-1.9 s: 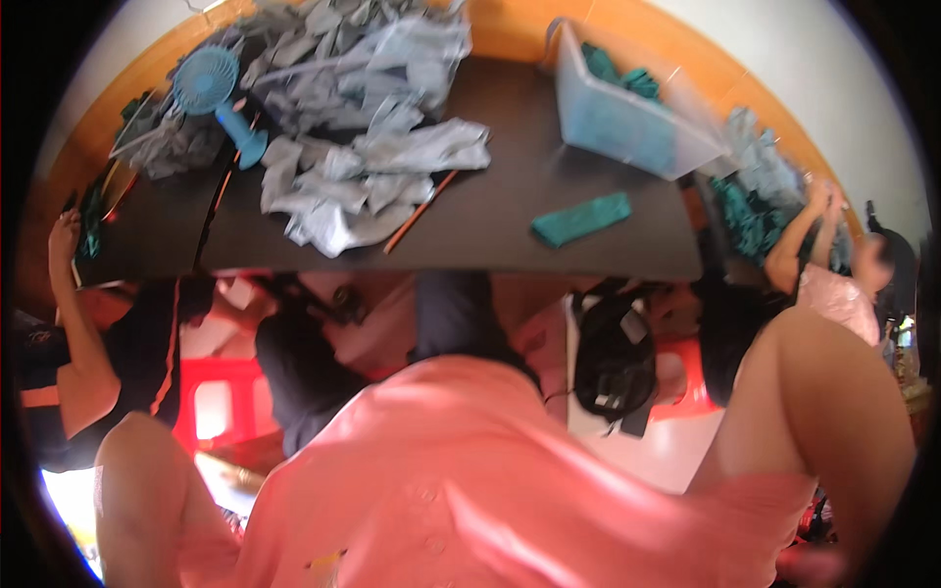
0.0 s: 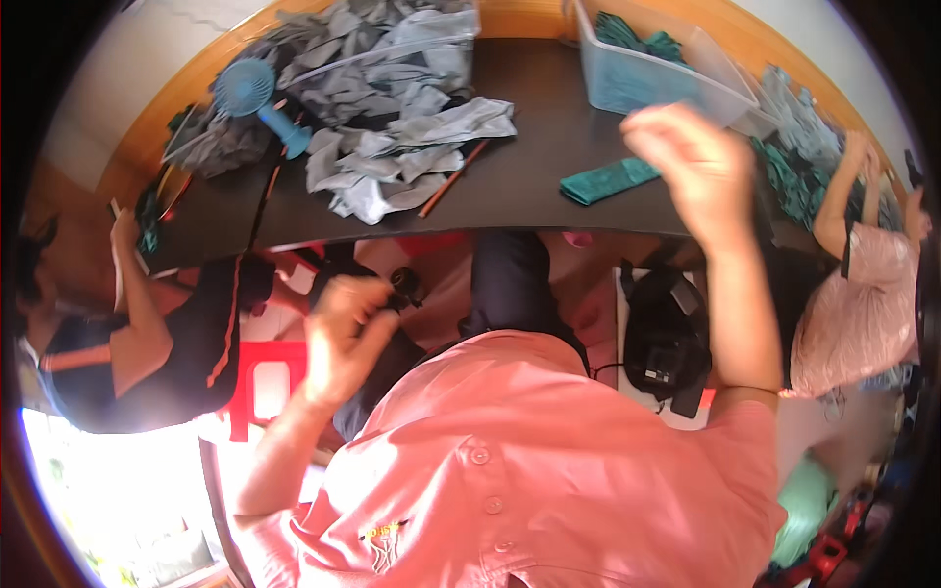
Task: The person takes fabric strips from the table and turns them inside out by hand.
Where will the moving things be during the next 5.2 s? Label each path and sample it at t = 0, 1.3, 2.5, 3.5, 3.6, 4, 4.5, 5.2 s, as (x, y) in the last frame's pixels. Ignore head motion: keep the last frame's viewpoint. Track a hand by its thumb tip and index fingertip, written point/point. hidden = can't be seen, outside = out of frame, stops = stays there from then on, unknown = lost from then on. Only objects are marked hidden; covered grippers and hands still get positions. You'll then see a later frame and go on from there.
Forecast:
grey and green fabric strip: hidden (447, 102) (465, 235) (474, 294) (481, 295) (486, 298) (492, 292) (504, 282)
left hand: (384, 316)/(382, 292) (475, 254)/(473, 238) (393, 246)/(383, 236) (463, 294)/(475, 300) (473, 296)/(484, 300) (481, 303)/(489, 306) (489, 305)/(487, 296) (498, 291)/(498, 283)

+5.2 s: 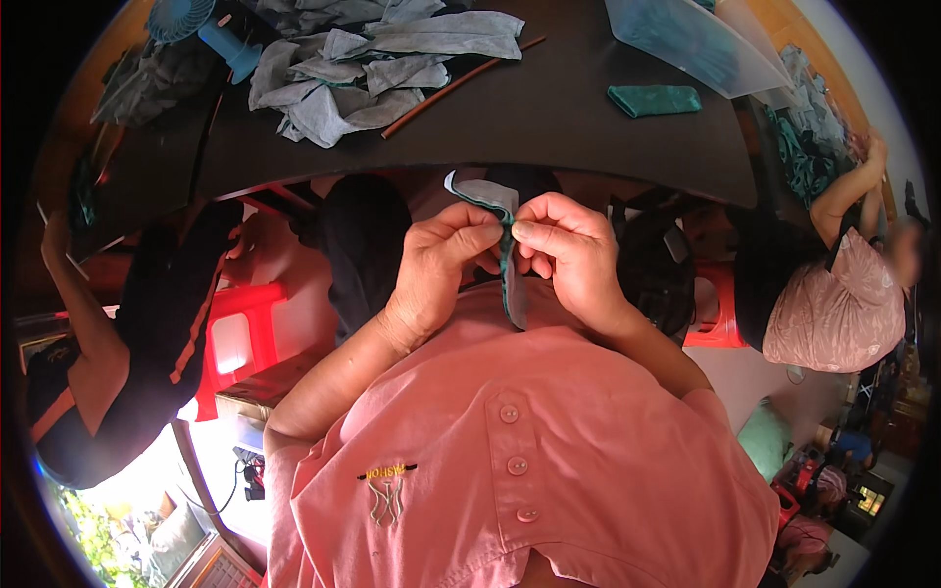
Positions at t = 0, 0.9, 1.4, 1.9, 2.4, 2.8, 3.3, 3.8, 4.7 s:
grey and green fabric strip: (507, 232) (490, 218) (482, 245) (503, 219) (487, 226) (480, 247) (474, 243) (470, 253) (456, 239)
left hand: (500, 243)/(498, 233) (478, 241)/(487, 230) (489, 248)/(483, 247) (483, 235)/(495, 224) (466, 248)/(483, 235) (472, 248)/(483, 237) (467, 256)/(480, 238) (459, 258)/(478, 238) (447, 232)/(456, 214)
right hand: (523, 228)/(520, 235) (511, 233)/(508, 237) (508, 243)/(504, 249) (503, 249)/(504, 251) (491, 246)/(502, 244) (485, 265)/(498, 264) (483, 263)/(494, 256) (487, 255)/(492, 252) (465, 232)/(477, 226)

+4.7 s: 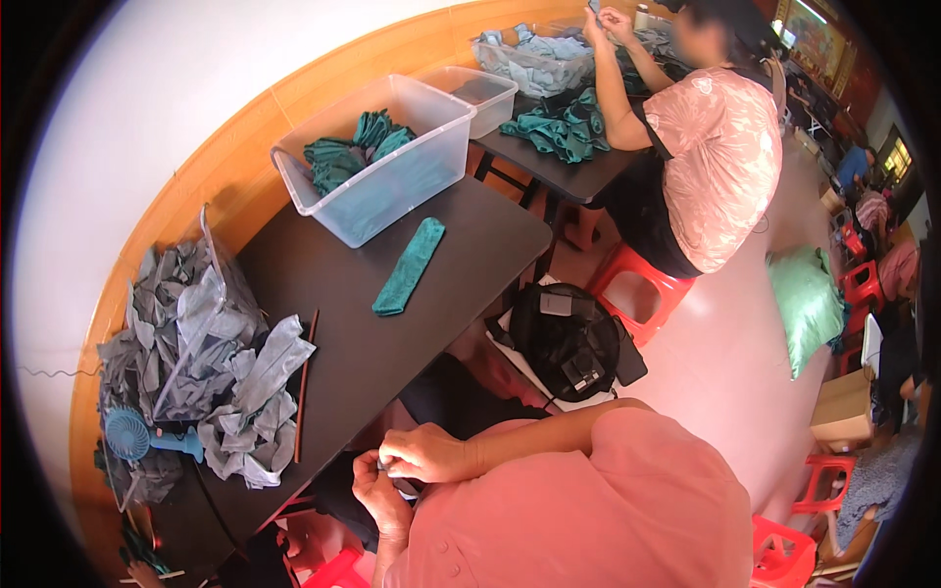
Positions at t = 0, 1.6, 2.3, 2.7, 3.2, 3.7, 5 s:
grey and green fabric strip: (393, 473) (408, 489) (382, 484) (375, 475) (420, 482) (427, 476) (399, 482)
left hand: (388, 469)/(383, 456) (401, 490)/(398, 470) (384, 483)/(378, 470) (373, 476)/(366, 466) (403, 479)/(411, 471) (412, 483)/(425, 499) (368, 484)/(416, 501)
right hand: (389, 470)/(392, 460) (412, 467)/(414, 465) (392, 477)/(385, 465) (383, 468)/(364, 465) (399, 456)/(384, 458) (379, 470)/(380, 461) (420, 467)/(410, 466)

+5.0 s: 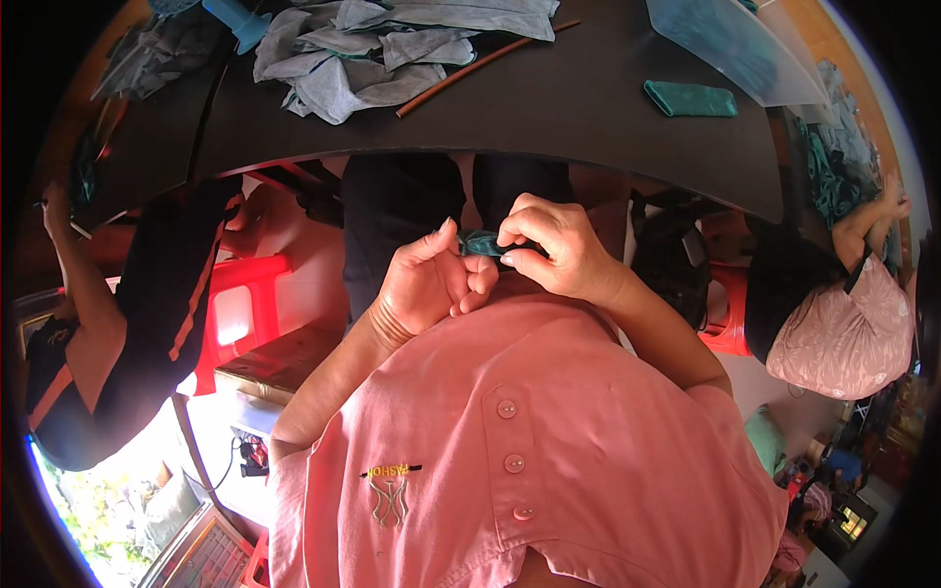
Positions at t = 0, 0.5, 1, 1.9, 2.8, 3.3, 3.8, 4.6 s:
grey and green fabric strip: (481, 244) (484, 243) (484, 242) (456, 232) (497, 218) (486, 200) (470, 206) (469, 223)
left hand: (443, 215)/(476, 280) (448, 212)/(473, 284) (450, 211)/(475, 282) (471, 249)/(472, 274) (498, 243)/(500, 249) (478, 224)/(478, 214) (460, 226)/(460, 222) (455, 233)/(460, 219)
right hand: (515, 250)/(516, 240) (519, 246)/(522, 241) (522, 245)/(517, 239) (563, 275)/(569, 272) (523, 260)/(537, 250) (504, 258)/(511, 253) (494, 260)/(512, 256) (475, 275)/(485, 266)

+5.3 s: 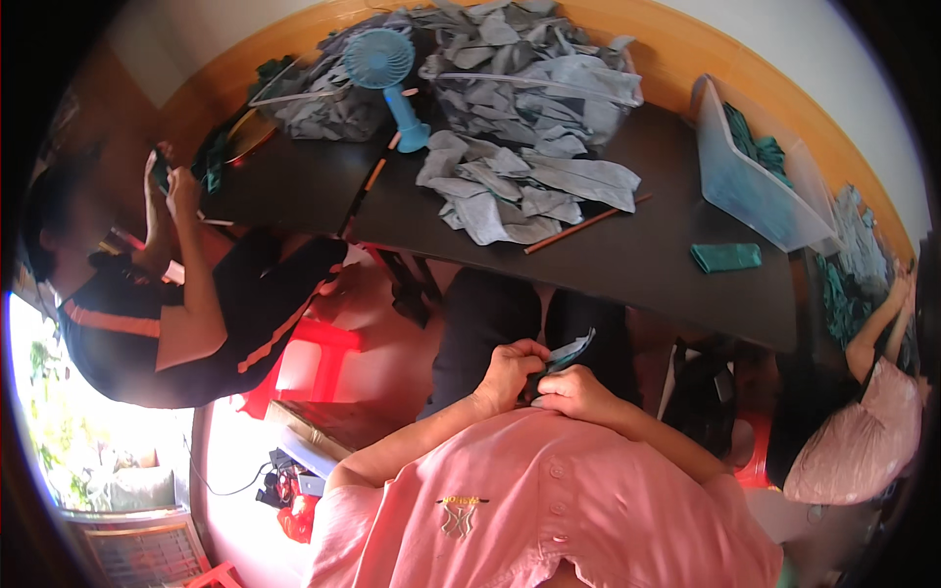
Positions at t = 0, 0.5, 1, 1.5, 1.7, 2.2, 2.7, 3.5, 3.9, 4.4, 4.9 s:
grey and green fabric strip: (556, 365) (532, 347) (547, 363) (551, 341) (552, 343) (550, 353) (547, 360) (550, 361) (548, 363) (546, 360) (536, 350)
left hand: (540, 364)/(547, 358) (525, 353)/(531, 348) (536, 358)/(543, 352) (538, 346)/(543, 341) (548, 353)/(553, 347) (546, 356)/(556, 349) (545, 362)/(556, 351) (550, 363)/(560, 353) (547, 365)/(560, 357) (548, 361)/(556, 356) (535, 351)/(545, 340)
right hand: (538, 402)/(552, 399) (531, 405)/(543, 402) (529, 412)/(540, 407) (563, 359)/(568, 352) (559, 355)/(565, 352) (561, 360)/(565, 359) (552, 371)/(560, 366) (562, 364)/(566, 363) (561, 371)/(565, 370) (565, 355)/(567, 355) (545, 368)/(556, 338)

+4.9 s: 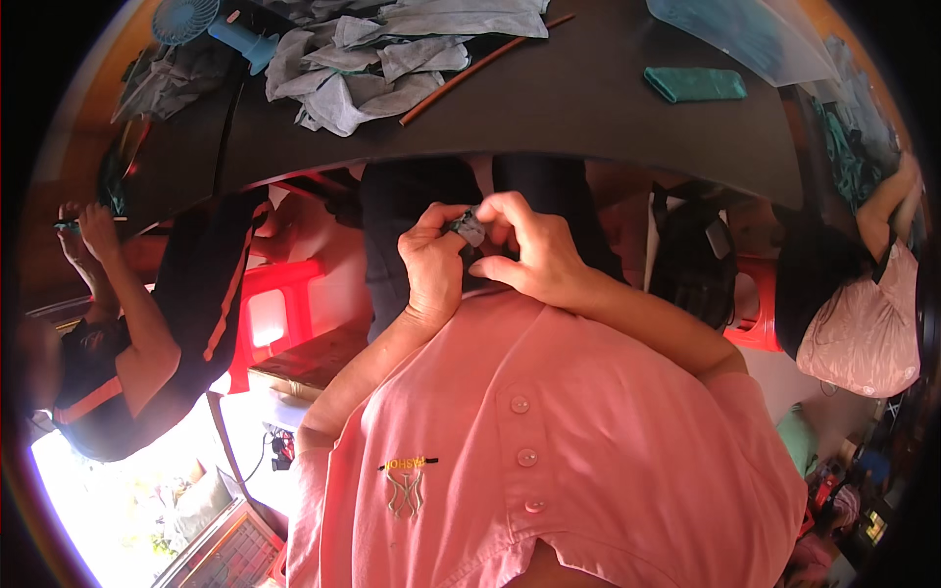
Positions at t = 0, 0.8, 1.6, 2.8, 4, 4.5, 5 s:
grey and green fabric strip: (468, 232) (488, 268) (488, 237) (505, 257) (488, 231) (486, 229) (493, 217)
left hand: (469, 234)/(477, 217) (477, 260)/(487, 250) (482, 241)/(487, 240) (486, 248)/(492, 255) (464, 221)/(458, 212) (470, 222)/(470, 217) (486, 238)/(485, 219)
right hand: (483, 253)/(488, 213) (507, 226)/(494, 213) (510, 233)/(489, 220) (522, 245)/(510, 234) (507, 243)/(503, 231) (505, 246)/(512, 240) (504, 223)/(507, 235)

